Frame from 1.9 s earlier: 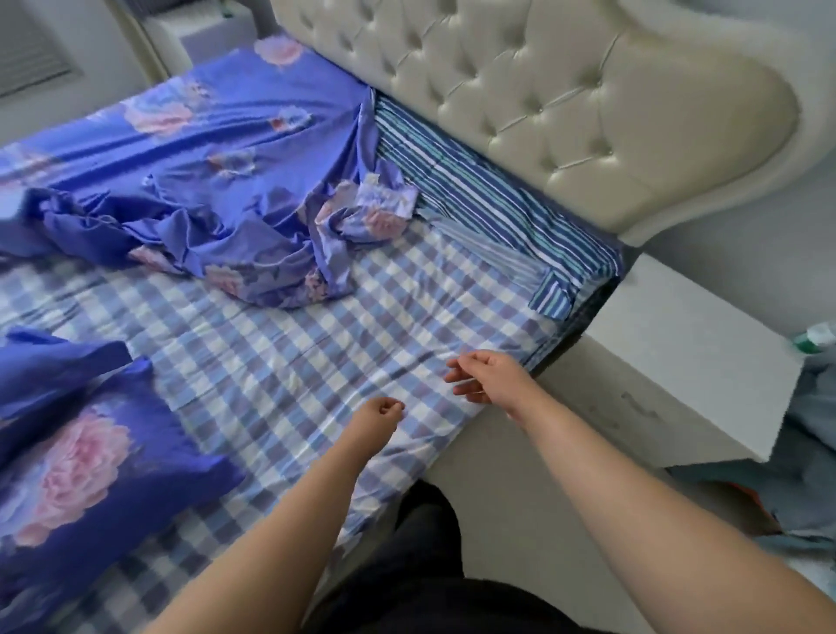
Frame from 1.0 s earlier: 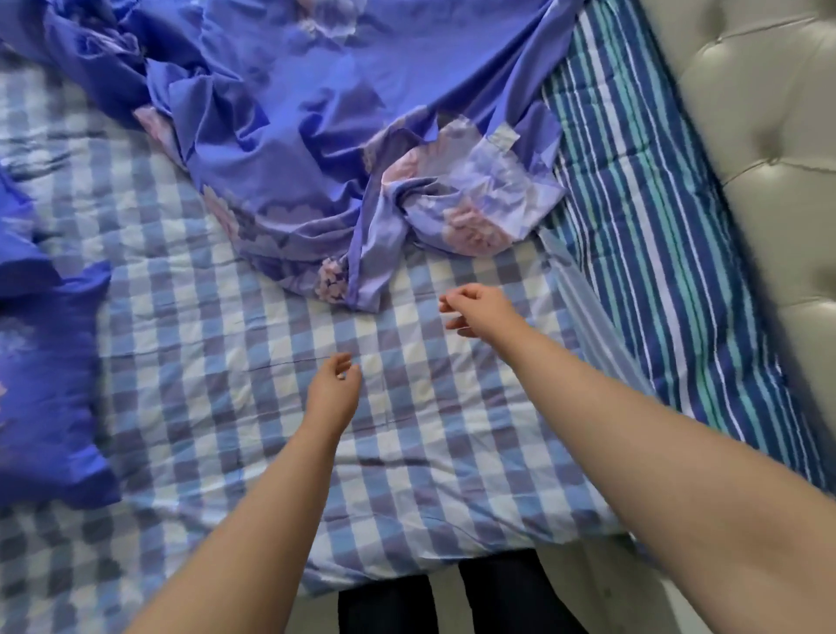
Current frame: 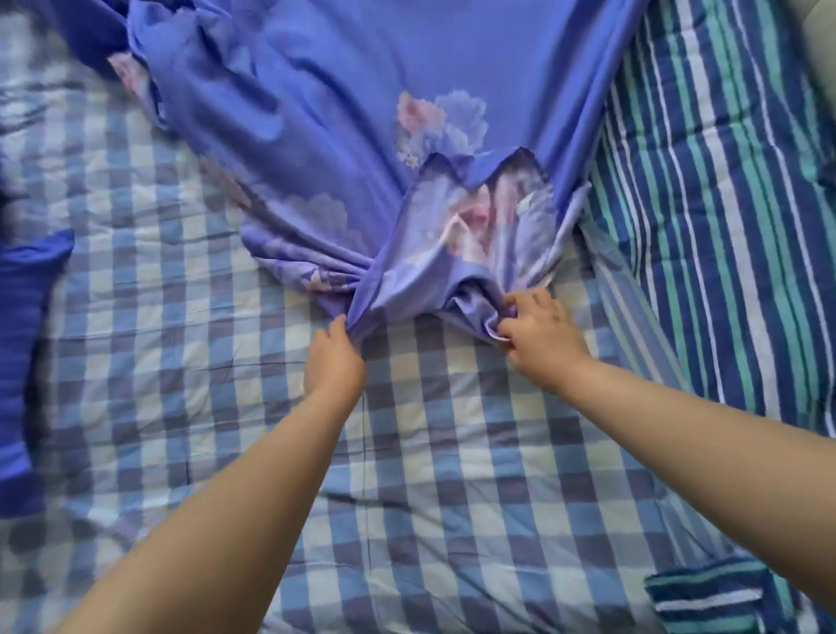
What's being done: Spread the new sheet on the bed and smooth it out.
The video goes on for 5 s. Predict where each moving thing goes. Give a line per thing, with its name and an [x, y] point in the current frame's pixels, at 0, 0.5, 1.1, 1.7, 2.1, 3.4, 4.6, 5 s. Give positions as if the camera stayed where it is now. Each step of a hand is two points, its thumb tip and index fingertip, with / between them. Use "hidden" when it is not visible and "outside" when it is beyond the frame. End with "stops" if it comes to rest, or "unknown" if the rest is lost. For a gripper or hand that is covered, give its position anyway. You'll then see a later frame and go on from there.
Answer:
purple floral bed sheet: [392, 131] [417, 146] [416, 225] [458, 234] [480, 325] [542, 418] [487, 397] [544, 355]
left hand: [350, 348]/[349, 325] [432, 467]/[412, 453] [433, 548]/[444, 518] outside/[468, 575] outside outside outside [612, 605]/[600, 604]
right hand: [509, 351]/[508, 341] [617, 416]/[618, 385] outside outside outside outside outside [801, 574]/[809, 545]

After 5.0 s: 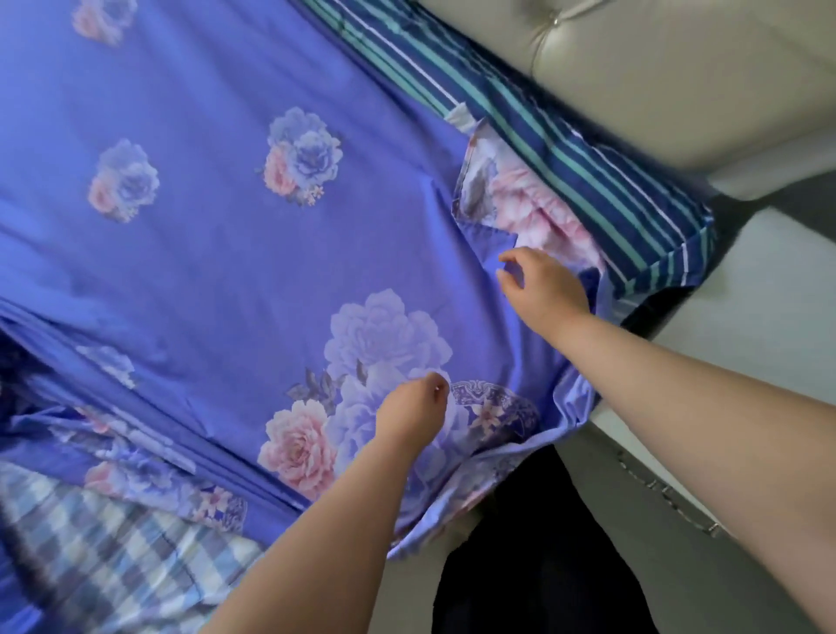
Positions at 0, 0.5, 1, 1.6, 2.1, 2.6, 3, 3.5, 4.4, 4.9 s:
purple floral bed sheet: [248, 261] [287, 201] [307, 119] [391, 122] [425, 137] [407, 173] [393, 190] [344, 197] [208, 107] [233, 137]
left hand: [438, 384]/[441, 392] [503, 243]/[494, 188] [534, 121]/[532, 130] [653, 145]/[637, 141] [696, 234]/[694, 203] [633, 289]/[642, 239] [629, 299]/[623, 229] [541, 299]/[538, 262] [339, 143]/[297, 100] [343, 152]/[306, 108]
right hand: [497, 270]/[504, 251] [585, 226]/[583, 221] [708, 217]/[716, 231] [816, 222]/[817, 233] [759, 204]/[761, 203] [739, 233]/[688, 246] [632, 211]/[642, 195] [577, 236]/[616, 218] [324, 71]/[318, 36] [363, 11]/outside

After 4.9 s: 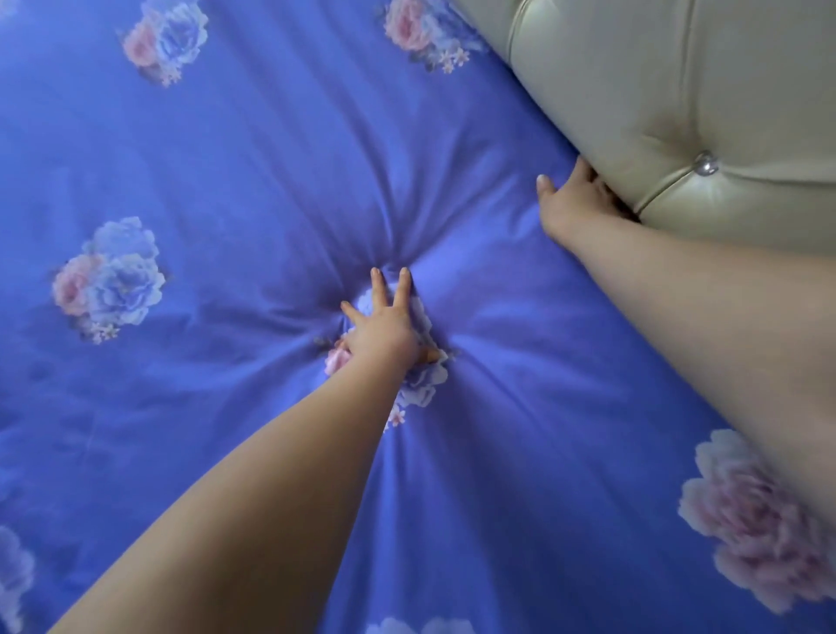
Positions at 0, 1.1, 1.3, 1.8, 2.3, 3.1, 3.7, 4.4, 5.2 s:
purple floral bed sheet: [287, 275] outside outside outside outside outside outside outside outside
left hand: [442, 353]/[406, 270] outside outside outside outside outside outside outside outside
right hand: [537, 180]/[591, 149] outside outside outside outside outside outside outside outside

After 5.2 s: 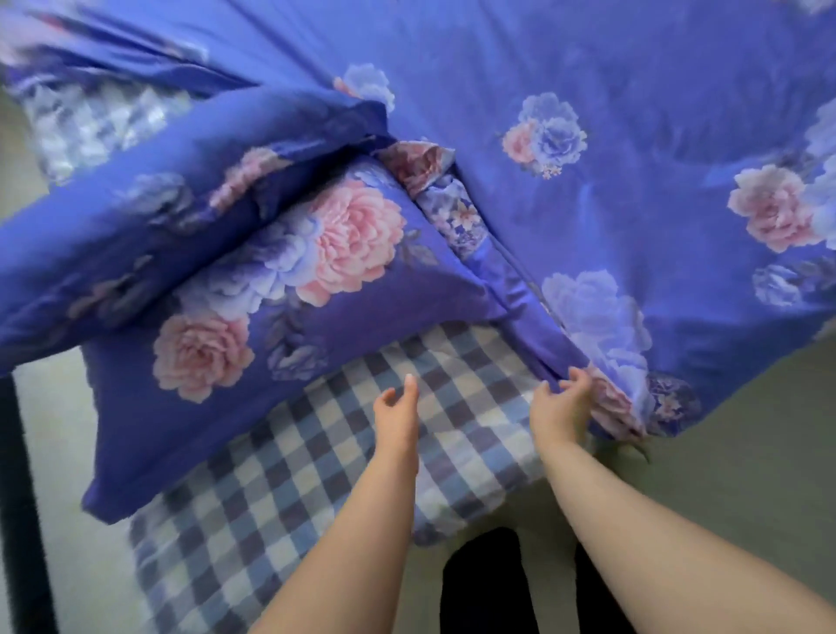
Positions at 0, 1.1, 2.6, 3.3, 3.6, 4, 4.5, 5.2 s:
purple floral bed sheet: [588, 170] [588, 170] [588, 170] [588, 170] [588, 170] [588, 170] [354, 19] [342, 124]
purple floral pillow: [176, 209] [137, 216] [637, 178] [702, 245] stops
purple pillow with large pink and blue flowers: [268, 307] [268, 307] [266, 307] [269, 292] [260, 121] outside [547, 59] [355, 221]
left hand: [410, 370]/[401, 391] [120, 265]/[120, 250] [396, 267]/[379, 243] [225, 315]/[250, 326] [193, 151]/[205, 174] [447, 156]/[438, 160] [441, 188]/[395, 174] [355, 234]/[371, 256]
right hand: [543, 384]/[567, 372] [217, 219]/[209, 172] [542, 199]/[536, 198] [339, 230]/[368, 234] [392, 104]/[415, 139] [616, 13]/[634, 43] [551, 115]/[583, 126] [490, 180]/[537, 129]

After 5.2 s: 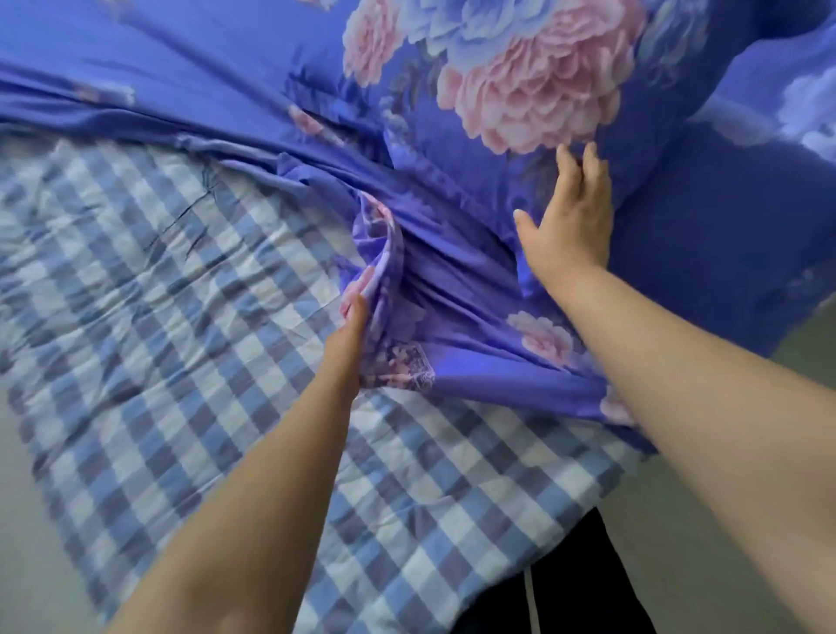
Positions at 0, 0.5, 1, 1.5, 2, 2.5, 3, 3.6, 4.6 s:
purple floral bed sheet: [340, 170] [380, 304] [393, 437] [292, 452] [300, 563] [274, 630] [282, 610] outside outside
left hand: [366, 290]/[382, 308] [335, 450]/[344, 439] [262, 559]/[286, 528] outside outside outside outside outside outside
right hand: [518, 213]/[566, 152] [446, 464]/[393, 479] [431, 618]/[415, 612] outside outside outside outside outside outside

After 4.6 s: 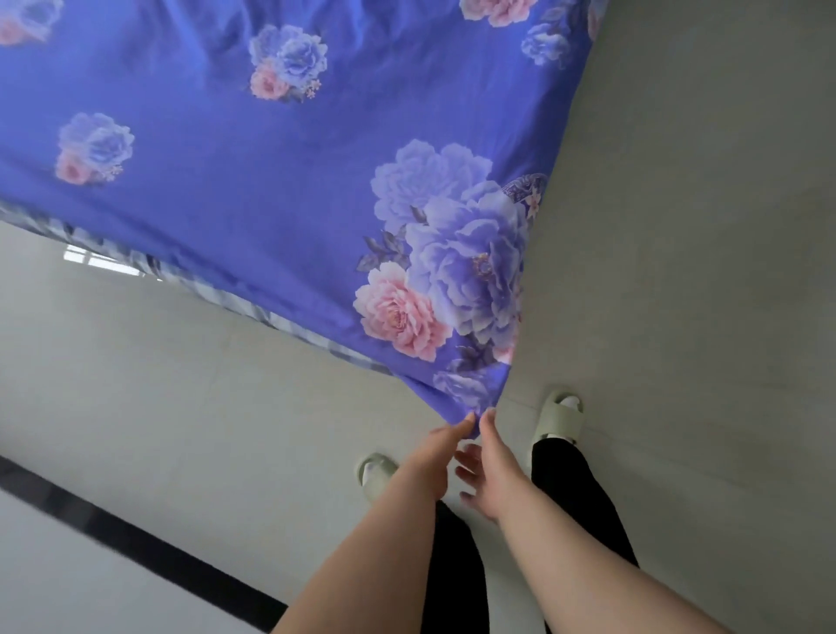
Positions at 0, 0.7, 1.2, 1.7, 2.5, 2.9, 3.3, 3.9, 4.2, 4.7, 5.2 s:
purple floral bed sheet: [313, 150] [279, 164] [243, 173] [163, 169] [56, 118] outside outside [160, 127] [160, 127] outside outside
left hand: [479, 414]/[480, 429] [248, 304]/[263, 303] [245, 349]/[259, 361] [77, 269]/[94, 267] outside outside outside outside outside outside outside
right hand: [478, 412]/[452, 441] [476, 446]/[488, 438] [266, 351]/[250, 363] [279, 376]/[287, 376] [138, 318]/[152, 325] outside/[3, 253] outside outside outside outside outside

